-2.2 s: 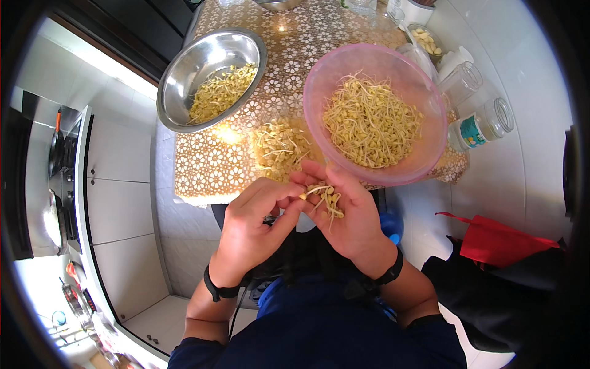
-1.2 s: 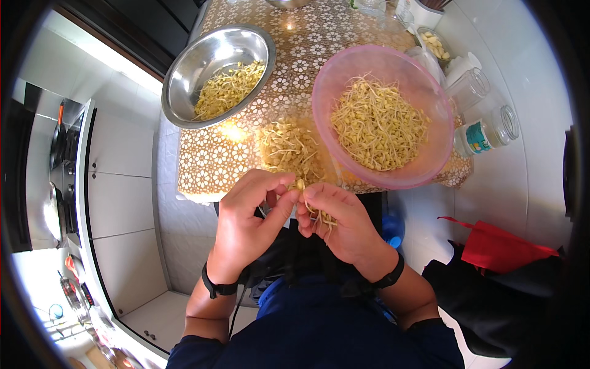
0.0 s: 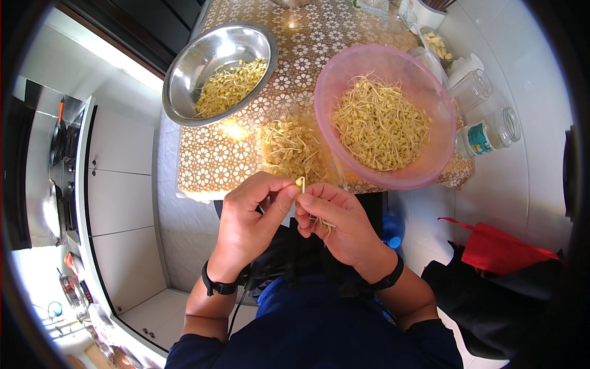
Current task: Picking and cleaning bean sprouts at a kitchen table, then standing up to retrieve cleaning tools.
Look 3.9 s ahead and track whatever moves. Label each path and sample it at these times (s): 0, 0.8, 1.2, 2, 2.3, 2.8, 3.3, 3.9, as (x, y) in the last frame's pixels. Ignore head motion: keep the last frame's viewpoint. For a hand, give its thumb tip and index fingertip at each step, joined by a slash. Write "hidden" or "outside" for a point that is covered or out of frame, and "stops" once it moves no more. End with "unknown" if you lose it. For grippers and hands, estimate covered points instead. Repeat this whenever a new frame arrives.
small handful of bean sprouts: (322, 220) (326, 219) (324, 221) (334, 214) (347, 206) (357, 186) (331, 202) (331, 207)
left hand: (292, 192)/(289, 189) (292, 190)/(288, 185) (293, 190)/(292, 187) (279, 181)/(276, 176) (278, 181)/(274, 178) (289, 192)/(284, 188) (307, 198)/(308, 182) (301, 194)/(299, 185)
right hand: (309, 197)/(303, 201) (312, 192)/(307, 197) (309, 197)/(305, 200) (323, 188)/(317, 196) (344, 176)/(332, 183) (384, 149)/(340, 143) (350, 164)/(307, 165) (343, 169)/(305, 167)

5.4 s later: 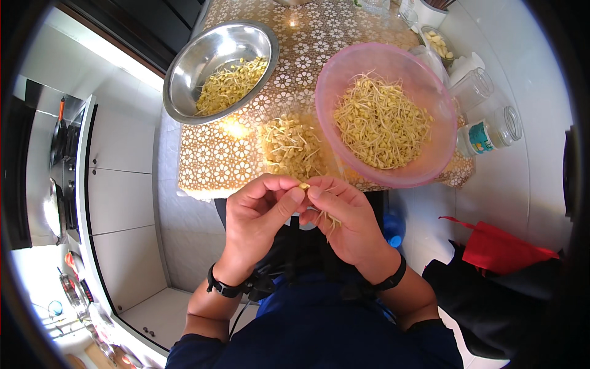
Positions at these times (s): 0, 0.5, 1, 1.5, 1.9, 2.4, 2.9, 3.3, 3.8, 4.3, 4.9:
small handful of bean sprouts: (327, 216) (328, 214) (359, 189) (348, 193) (335, 206) (343, 212) (359, 209) (345, 206) (342, 209) (340, 208) (323, 203)
left hand: (296, 196)/(296, 183) (292, 193)/(294, 187) (281, 180)/(275, 179) (307, 198)/(306, 190) (315, 204)/(316, 191) (311, 177)/(307, 165) (345, 193)/(349, 181) (331, 222)/(328, 209) (321, 219)/(318, 208) (317, 210)/(316, 204) (304, 195)/(297, 188)
right hand: (319, 191)/(307, 185) (321, 187)/(310, 186) (359, 155)/(348, 160) (371, 152)/(325, 147) (353, 164)/(309, 160) (358, 172)/(317, 169) (385, 171)/(340, 160) (375, 165)/(327, 152) (370, 165)/(324, 153) (362, 168)/(323, 158) (320, 194)/(312, 187)

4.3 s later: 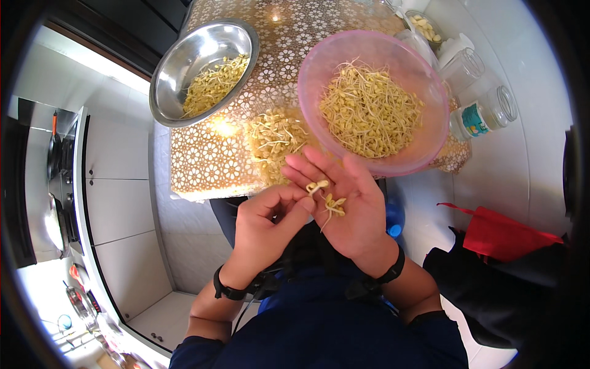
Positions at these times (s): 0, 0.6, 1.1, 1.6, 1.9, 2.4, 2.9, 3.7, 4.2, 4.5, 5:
small handful of bean sprouts: (330, 201) (311, 197) (318, 203) (331, 200) (356, 185) (363, 168) (334, 192) (319, 199) (312, 208) (313, 207) (309, 216)
left hand: (307, 204)/(305, 198) (291, 190)/(284, 183) (289, 191)/(286, 185) (291, 191)/(287, 179) (290, 193)/(289, 182) (293, 196)/(292, 189) (307, 198)/(306, 187) (289, 191)/(285, 185) (291, 194)/(287, 188) (295, 197)/(290, 190) (278, 190)/(282, 180)
right hand: (349, 159)/(309, 150) (307, 188)/(299, 181) (313, 179)/(306, 180) (326, 171)/(316, 171) (356, 143)/(343, 146) (371, 133)/(348, 122) (362, 143)/(308, 141) (328, 168)/(299, 171) (308, 182)/(290, 182) (309, 182)/(292, 181) (299, 195)/(286, 197)

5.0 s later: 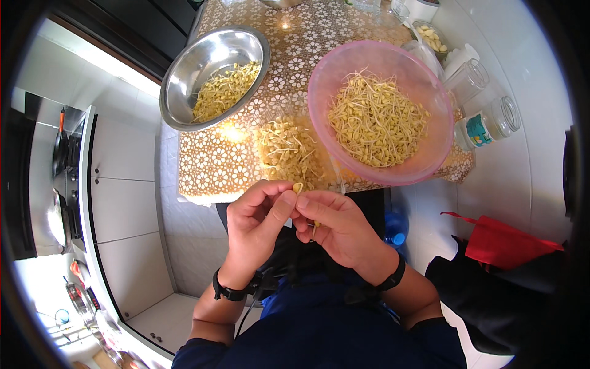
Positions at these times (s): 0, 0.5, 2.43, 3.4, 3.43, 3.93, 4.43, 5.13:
small handful of bean sprouts: (315, 222) (315, 221) (351, 191) (343, 196) (343, 196) (310, 178) (315, 185) (306, 191)
left hand: (286, 197)/(290, 187) (286, 196)/(288, 186) (307, 210)/(302, 202) (325, 221)/(320, 218) (325, 221)/(320, 218) (304, 204)/(307, 203) (298, 206)/(298, 194) (294, 204)/(292, 192)
right hand: (306, 201)/(293, 203) (307, 196)/(299, 204) (374, 155)/(337, 148) (366, 161)/(326, 153) (365, 160)/(325, 154) (319, 192)/(307, 191) (315, 197)/(309, 199) (308, 204)/(301, 206)

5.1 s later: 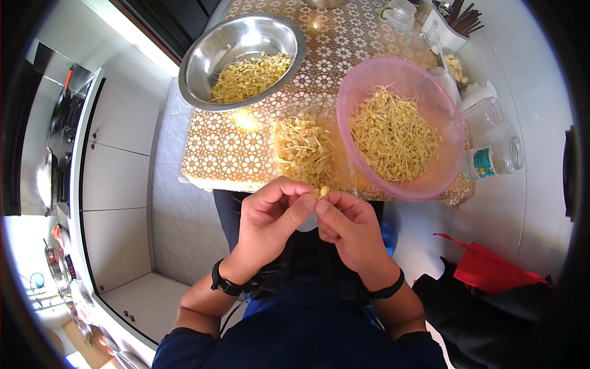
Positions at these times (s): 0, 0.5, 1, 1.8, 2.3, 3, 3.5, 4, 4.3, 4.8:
small handful of bean sprouts: (324, 192) (337, 183) (386, 203) (364, 218) (350, 226) (360, 235) (376, 237) (347, 206) (329, 196) (283, 155)
left hand: (310, 202)/(310, 190) (293, 181)/(291, 179) (212, 180)/(229, 223) (96, 325)/(135, 342) (322, 229)/(332, 219) (316, 195)/(316, 187) (287, 173)/(284, 169) (314, 210)/(319, 199) (313, 200)/(319, 187) (284, 175)/(284, 170)
right hand: (324, 205)/(315, 205) (338, 193)/(326, 195) (404, 168)/(383, 172) (389, 189)/(354, 181) (381, 191)/(337, 178) (386, 201)/(343, 187) (404, 205)/(364, 190) (365, 170)/(325, 164) (340, 153)/(301, 153) (341, 122)/(311, 117)

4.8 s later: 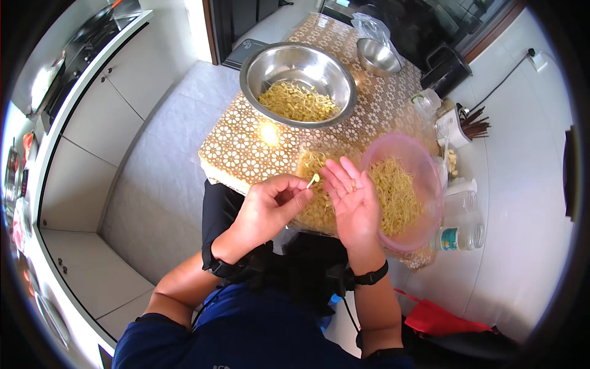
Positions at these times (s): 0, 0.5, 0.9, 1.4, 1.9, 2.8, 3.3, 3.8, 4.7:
small handful of bean sprouts: (313, 180) (305, 182) (315, 187) (332, 214) (332, 219) (338, 218) (392, 210) (419, 209) hidden
left hand: (309, 196)/(308, 192) (300, 195)/(301, 196) (305, 199)/(312, 203) (320, 218)/(326, 229) (325, 229)/(331, 214) (315, 222)/(317, 214) (300, 201)/(301, 195) (305, 200)/(299, 198) (290, 199)/(290, 187)
right hand: (368, 173)/(342, 160) (344, 184)/(345, 157) (334, 197)/(332, 180) (332, 222)/(326, 210) (329, 229)/(331, 222) (337, 227)/(331, 223) (390, 217)/(385, 214) (417, 215)/(415, 210) (326, 249)/(318, 257)

